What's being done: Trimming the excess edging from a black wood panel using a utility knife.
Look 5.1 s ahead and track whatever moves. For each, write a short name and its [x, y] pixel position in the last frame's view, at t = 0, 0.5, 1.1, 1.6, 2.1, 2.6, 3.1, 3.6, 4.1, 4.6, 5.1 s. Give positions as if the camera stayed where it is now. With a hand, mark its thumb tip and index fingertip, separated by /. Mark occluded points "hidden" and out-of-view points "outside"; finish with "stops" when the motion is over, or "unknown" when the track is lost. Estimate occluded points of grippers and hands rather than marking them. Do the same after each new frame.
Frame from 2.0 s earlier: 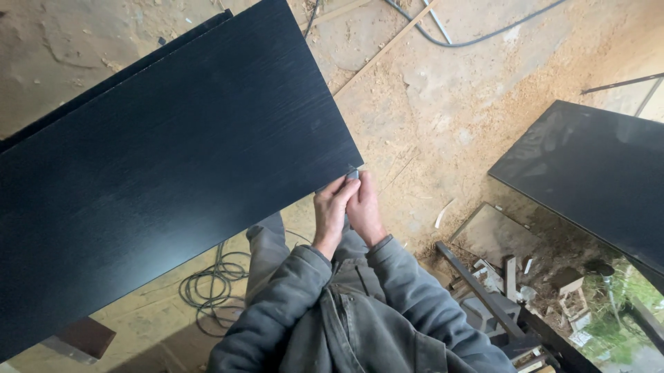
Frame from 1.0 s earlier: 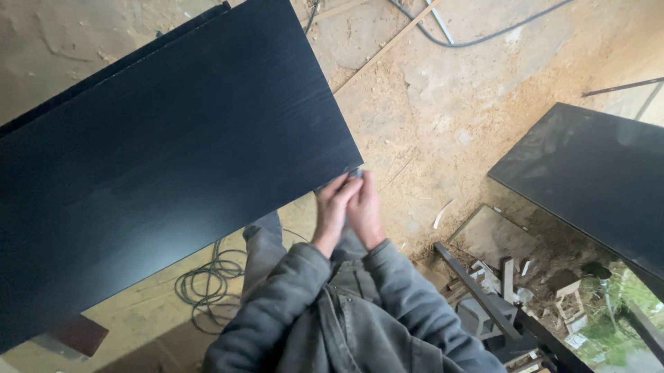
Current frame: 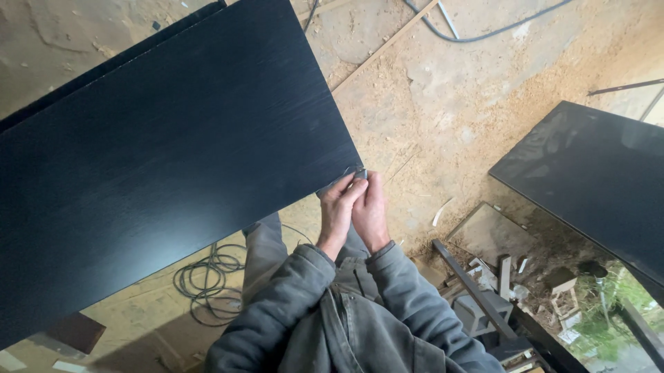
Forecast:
metal utility knife: [360, 177] [356, 179] [337, 188] [308, 201] [278, 216] [228, 239] [245, 231] [295, 206] [220, 245] [210, 251] [171, 268]
left hand: [362, 182]/[365, 177] [356, 184]/[358, 180] [336, 193]/[339, 187] [306, 210]/[312, 202] [277, 222]/[284, 216] [227, 248]/[235, 243] [243, 242]/[250, 232] [292, 215]/[298, 206] [216, 254]/[224, 244] [202, 260]/[212, 251] [167, 276]/[177, 266]
right hand: [358, 182]/[358, 177] [353, 186]/[354, 180] [335, 194]/[336, 188] [306, 208]/[307, 201] [277, 221]/[282, 216] [228, 247]/[233, 239] [246, 239]/[248, 235] [296, 210]/[299, 211] [219, 251]/[223, 244] [210, 254]/[214, 253] [167, 275]/[175, 270]

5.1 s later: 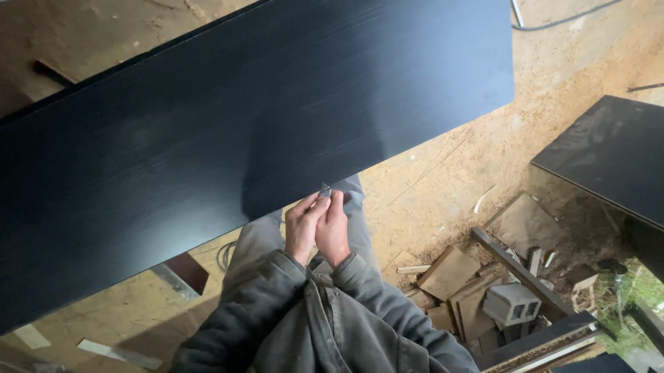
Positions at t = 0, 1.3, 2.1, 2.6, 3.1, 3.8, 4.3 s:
metal utility knife: [324, 194] [222, 240] [216, 239] [203, 248] [175, 260] [120, 286] [176, 261]
left hand: [324, 200]/[327, 194] [218, 246]/[224, 238] [210, 248]/[219, 242] [194, 258]/[205, 250] [167, 270]/[177, 262] [114, 294]/[125, 288] [158, 275]/[171, 264]
right hand: [321, 200]/[325, 197] [222, 243]/[227, 241] [218, 245]/[222, 241] [204, 252]/[208, 248] [172, 266]/[179, 263] [116, 293]/[125, 290] [179, 260]/[186, 259]

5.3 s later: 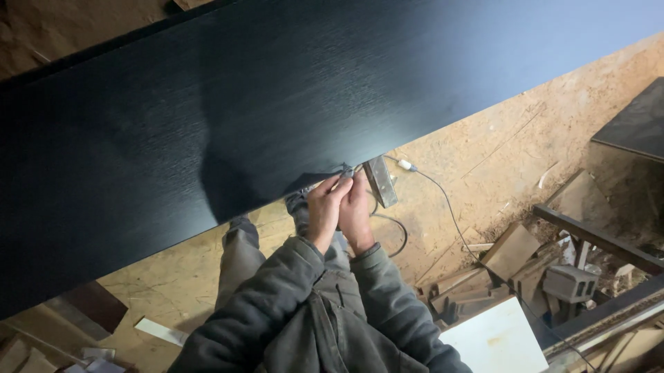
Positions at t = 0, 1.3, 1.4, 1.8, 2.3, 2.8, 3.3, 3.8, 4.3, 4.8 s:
metal utility knife: [347, 175] [237, 224] [226, 228] [180, 250] [276, 207] [237, 225] [175, 249] [143, 263] [102, 283] [47, 307]
left hand: [347, 180]/[350, 178] [234, 229]/[241, 224] [223, 234]/[230, 228] [178, 256]/[186, 249] [269, 214]/[278, 208] [232, 231]/[240, 225] [168, 258]/[179, 251] [135, 272]/[148, 265] [89, 293]/[105, 284] [33, 317]/[52, 306]
right hand: [342, 183]/[345, 179] [233, 230]/[239, 226] [222, 234]/[227, 230] [176, 257]/[181, 251] [276, 210]/[280, 212] [237, 230]/[241, 230] [174, 255]/[179, 254] [142, 269]/[148, 267] [98, 290]/[105, 286] [46, 311]/[56, 310]

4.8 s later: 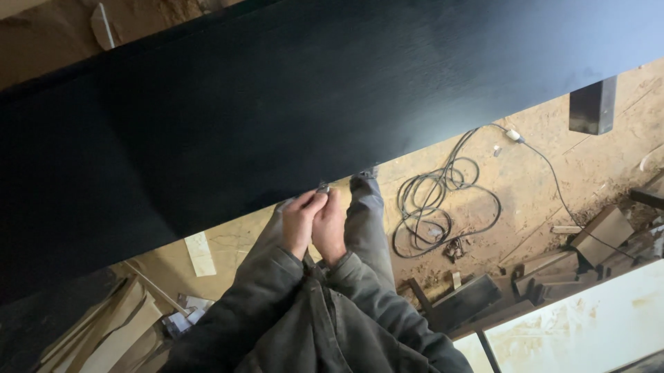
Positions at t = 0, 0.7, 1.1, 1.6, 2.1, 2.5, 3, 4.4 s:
metal utility knife: [322, 192] [391, 166] [335, 186] [307, 198] [291, 204] [252, 217] [196, 238] [184, 242]
left hand: [321, 195]/[324, 192] [392, 169]/[394, 166] [335, 190]/[339, 186] [305, 201]/[311, 198] [289, 208]/[295, 204] [247, 223]/[255, 220] [192, 243]/[200, 239] [176, 251]/[186, 245]
right hand: [318, 196]/[322, 198] [387, 169]/[387, 173] [330, 191]/[333, 190] [304, 202]/[306, 200] [288, 209]/[293, 204] [249, 223]/[255, 222] [192, 243]/[199, 244] [182, 248]/[185, 248]

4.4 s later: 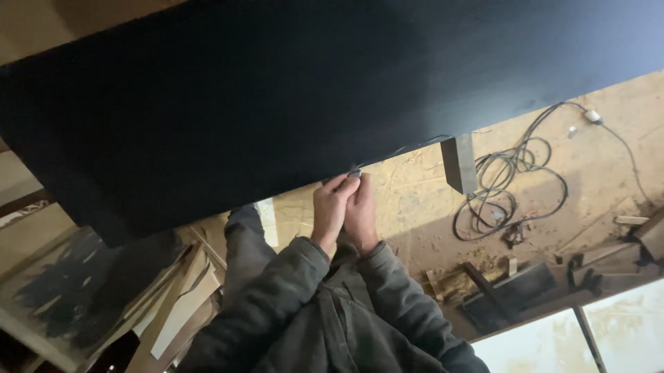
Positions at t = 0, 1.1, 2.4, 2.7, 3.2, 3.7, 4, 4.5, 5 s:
metal utility knife: [354, 174] [213, 219] [202, 222] [180, 230] [137, 243] [96, 275] [162, 275] [186, 281] [242, 271]
left hand: [353, 180]/[356, 177] [209, 226]/[217, 222] [197, 230]/[206, 226] [174, 238]/[184, 232] [130, 251]/[141, 246] [93, 281]/[108, 272] [101, 267]/[110, 248] [129, 245]/[131, 244] [180, 230]/[187, 226]
right hand: [347, 181]/[349, 182] [211, 226]/[219, 225] [200, 228]/[206, 228] [175, 236]/[183, 234] [135, 249]/[144, 247] [93, 289]/[103, 278] [155, 281]/[167, 280] [181, 283]/[188, 289] [237, 271]/[239, 274]

